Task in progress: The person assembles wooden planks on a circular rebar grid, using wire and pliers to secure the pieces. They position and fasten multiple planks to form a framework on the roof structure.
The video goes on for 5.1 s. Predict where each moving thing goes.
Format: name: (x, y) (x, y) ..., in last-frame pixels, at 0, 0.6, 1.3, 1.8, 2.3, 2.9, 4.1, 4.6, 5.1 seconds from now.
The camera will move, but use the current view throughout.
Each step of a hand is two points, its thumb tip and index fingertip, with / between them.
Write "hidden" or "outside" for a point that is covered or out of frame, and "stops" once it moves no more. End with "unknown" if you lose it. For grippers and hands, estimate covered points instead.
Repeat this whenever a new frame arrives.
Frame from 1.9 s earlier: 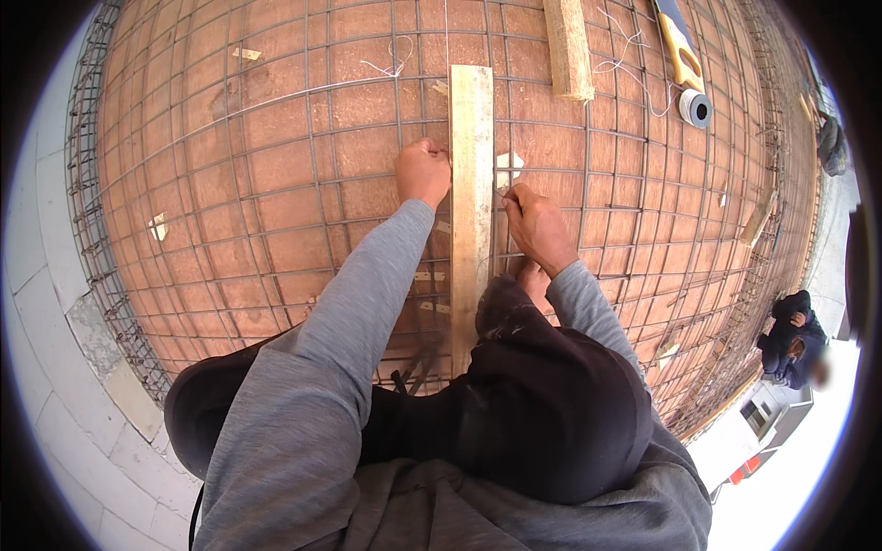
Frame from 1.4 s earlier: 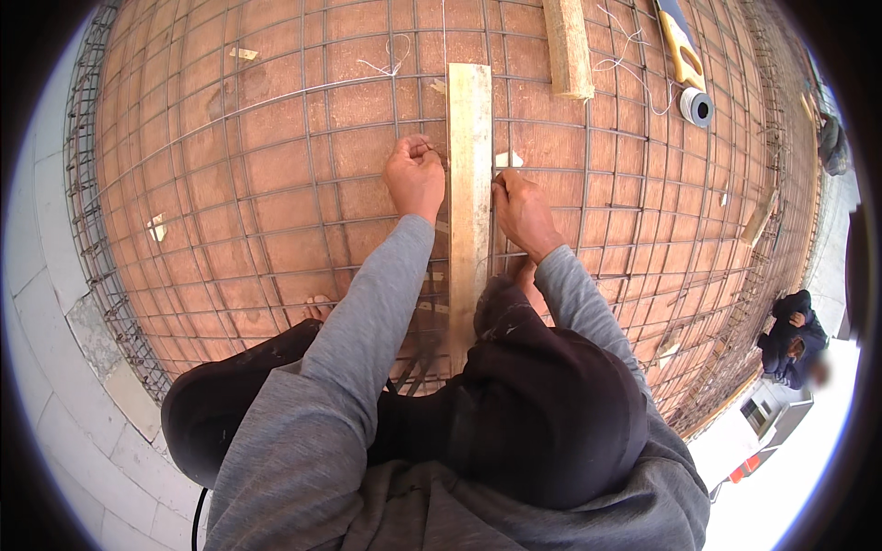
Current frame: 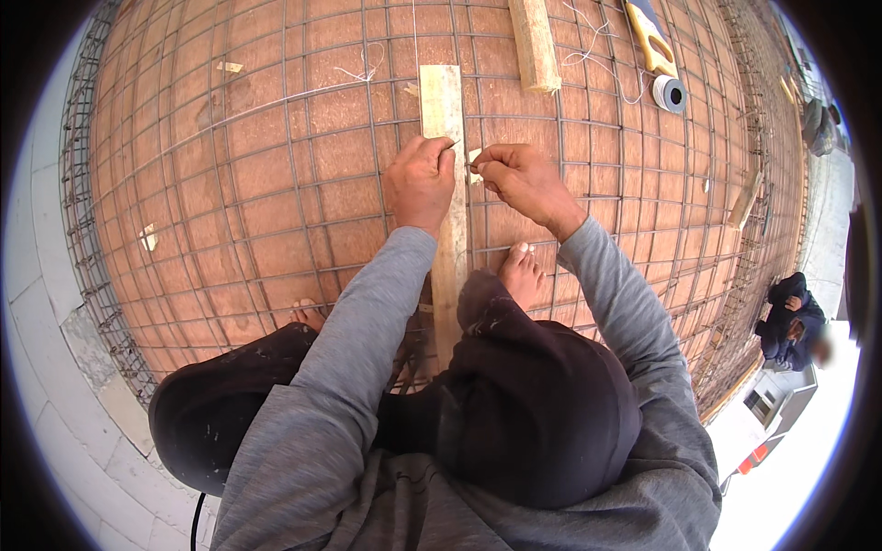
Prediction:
thin dark tie wire: (463, 156) (455, 188) (445, 204) (432, 165) (431, 165) (451, 166) (448, 169) (416, 186) (436, 155)
left hand: (446, 153)/(446, 142) (462, 175)/(455, 170) (429, 157)/(435, 155) (410, 154)/(418, 154) (415, 152)/(413, 154) (433, 143)/(424, 143) (430, 131)/(432, 127) (429, 165)/(431, 163) (437, 153)/(435, 150)
right hand: (484, 169)/(476, 179) (470, 216)/(448, 203) (539, 102)/(523, 87) (455, 162)/(457, 160) (452, 170)/(461, 167) (411, 201)/(418, 195) (417, 222)/(422, 215) (422, 192)/(428, 185) (462, 128)/(453, 114)

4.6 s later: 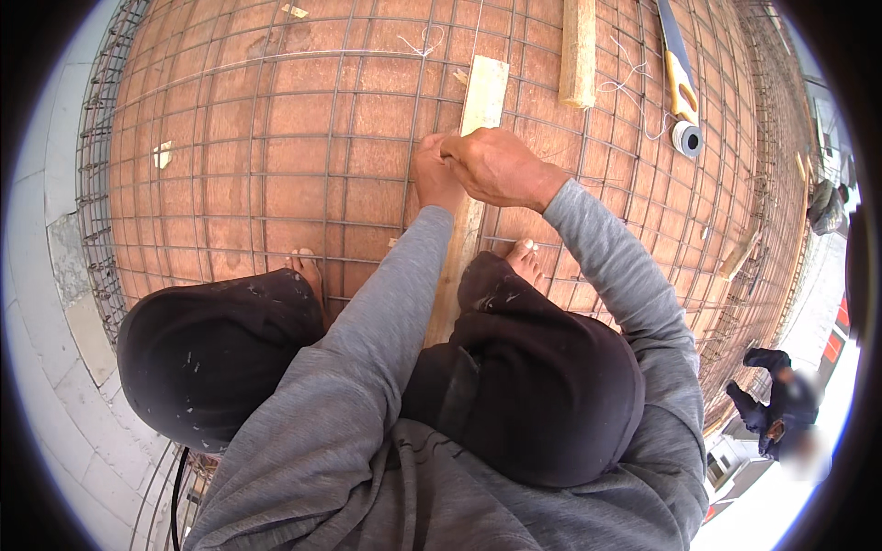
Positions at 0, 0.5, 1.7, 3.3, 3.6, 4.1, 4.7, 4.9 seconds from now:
black and orange pliers: hidden hidden hidden (408, 306) (591, 192) (553, 97) (505, 107) (494, 107)
thin dark tie wire: (448, 157) (472, 136) (463, 158) (483, 152) stops
left hand: (459, 147)/(461, 146) (468, 138)/(467, 135) (481, 155)/(466, 146) (388, 289)/(397, 272) (578, 103)/(570, 64) (396, 136)/(399, 118) (468, 181)/(468, 172) (493, 159)/(499, 174)
right hand: (453, 163)/(458, 159) (500, 118)/(495, 104) (460, 153)/(472, 157) (665, 211)/(627, 177) (646, 260)/(620, 89) (628, 127)/(614, 103) (565, 110)/(549, 89) (552, 115)/(523, 90)

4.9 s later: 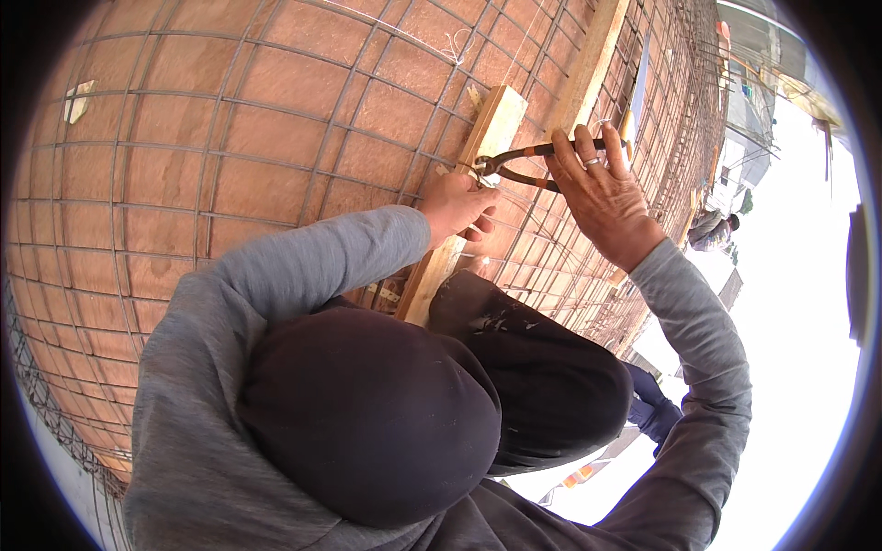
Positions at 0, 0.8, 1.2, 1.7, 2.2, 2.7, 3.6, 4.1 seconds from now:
black and orange pliers: (540, 165) (530, 171) (534, 171) (528, 177) (537, 188) (537, 227) (545, 220) (550, 184)
left hand: (495, 192)/(489, 203) (462, 202)/(454, 179) (453, 195)/(449, 152) (496, 225)/(505, 151) (552, 215)/(550, 188) (542, 231)/(556, 202) (547, 239)/(546, 222) (547, 203)/(554, 172)
right hand: (574, 182)/(556, 150) (567, 186)/(573, 179) (573, 181)/(574, 178) (571, 198)/(568, 186) (567, 214)/(573, 184) (557, 217)/(574, 259) (566, 245)/(575, 249) (573, 205)/(574, 182)

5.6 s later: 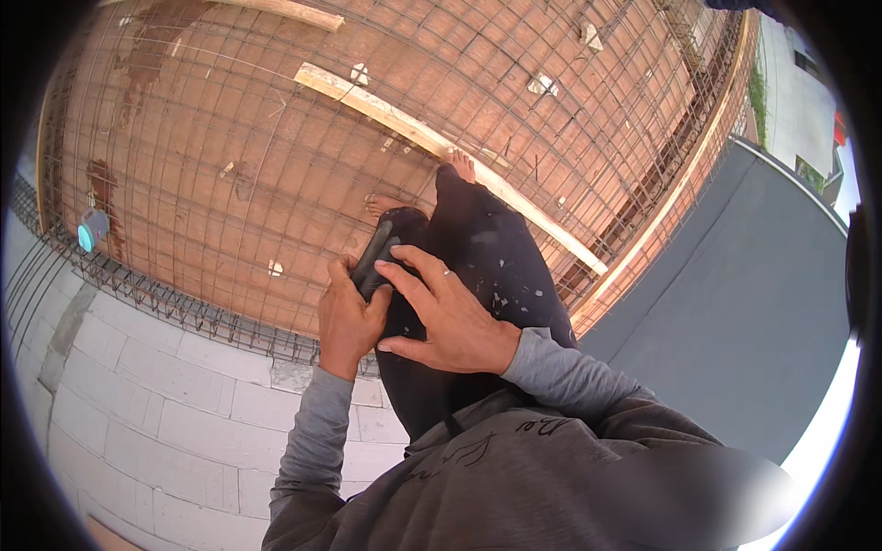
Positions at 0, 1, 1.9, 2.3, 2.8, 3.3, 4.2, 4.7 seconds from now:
black and orange pliers: (368, 269) hidden hidden (570, 311) (493, 304) (472, 273) (450, 231) (452, 234)
thin dark tie wire piece: hidden hidden hidden hidden (549, 306) (491, 301) (459, 266) (470, 299)
right hand: (397, 330)/(391, 263) (790, 230)/(789, 214) (702, 291)/(702, 283) (689, 324)/(683, 287) (552, 325)/(557, 290) (509, 317)/(510, 313) (488, 287)/(489, 284) (466, 312)/(471, 307)

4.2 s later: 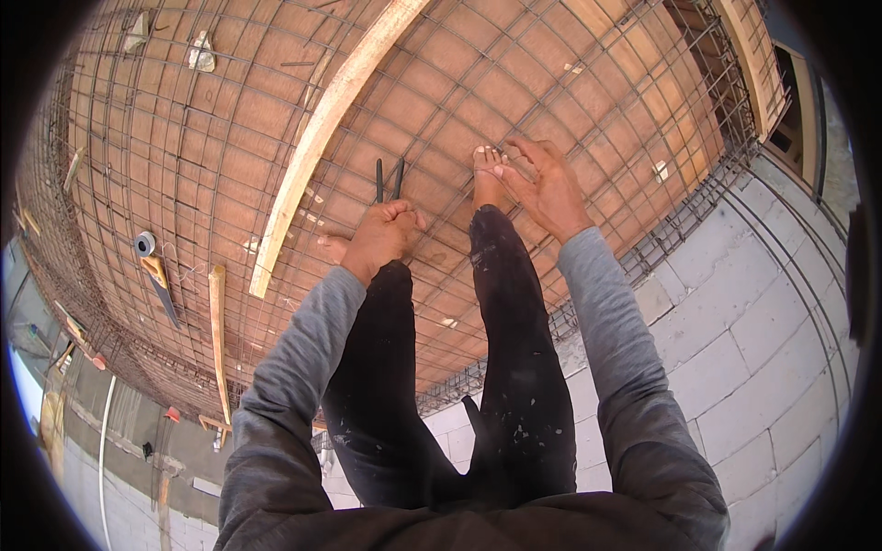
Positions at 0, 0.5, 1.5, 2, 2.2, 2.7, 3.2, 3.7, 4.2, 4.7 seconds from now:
thin dark tie wire piece: (462, 186) (468, 265) (479, 208) (525, 216) (521, 204) (433, 244) (415, 244) (428, 236) (464, 178) (421, 85)
left hand: (412, 216)/(417, 227) (439, 270)/(448, 265) (380, 127)/(397, 128) (452, 139)/(472, 131) (461, 111)/(481, 106) (343, 134)/(327, 100) (337, 145)/(345, 132) (318, 128)/(326, 124) (330, 111)/(336, 104) (361, 71)/(370, 65)
right hand: (508, 160)/(512, 144) (495, 275)/(491, 262) (523, 228)/(498, 234) (549, 211)/(529, 217) (538, 220)/(518, 231) (465, 260)/(441, 266) (436, 266)/(427, 262) (492, 257)/(479, 253) (519, 205)/(509, 214) (479, 105)/(472, 98)

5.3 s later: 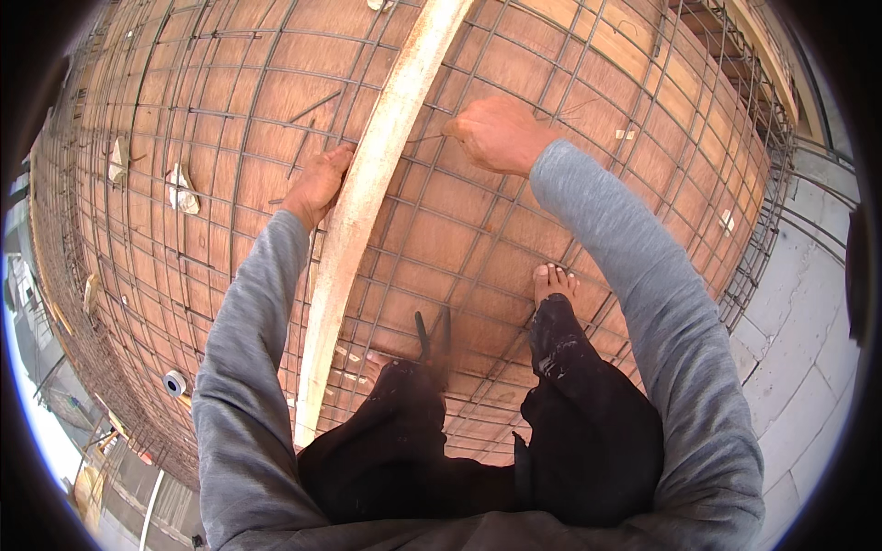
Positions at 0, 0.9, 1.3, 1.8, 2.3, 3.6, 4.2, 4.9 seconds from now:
thin dark tie wire piece: (425, 138) (367, 151) (351, 151) (399, 148) (394, 146) (379, 146) (390, 143) (402, 144)
left hand: (351, 146)/(366, 151) (324, 164)/(324, 163) (303, 163)/(311, 160) (386, 167)/(377, 138) (407, 156)/(393, 140) (393, 157)/(386, 153) (387, 150)/(378, 146) (398, 131)/(392, 127)
right hand: (471, 131)/(474, 139) (441, 141)/(436, 139) (428, 146)/(432, 141) (408, 149)/(409, 155) (386, 137)/(412, 179) (368, 141)/(397, 153) (401, 150)/(408, 144) (405, 161)/(412, 155)

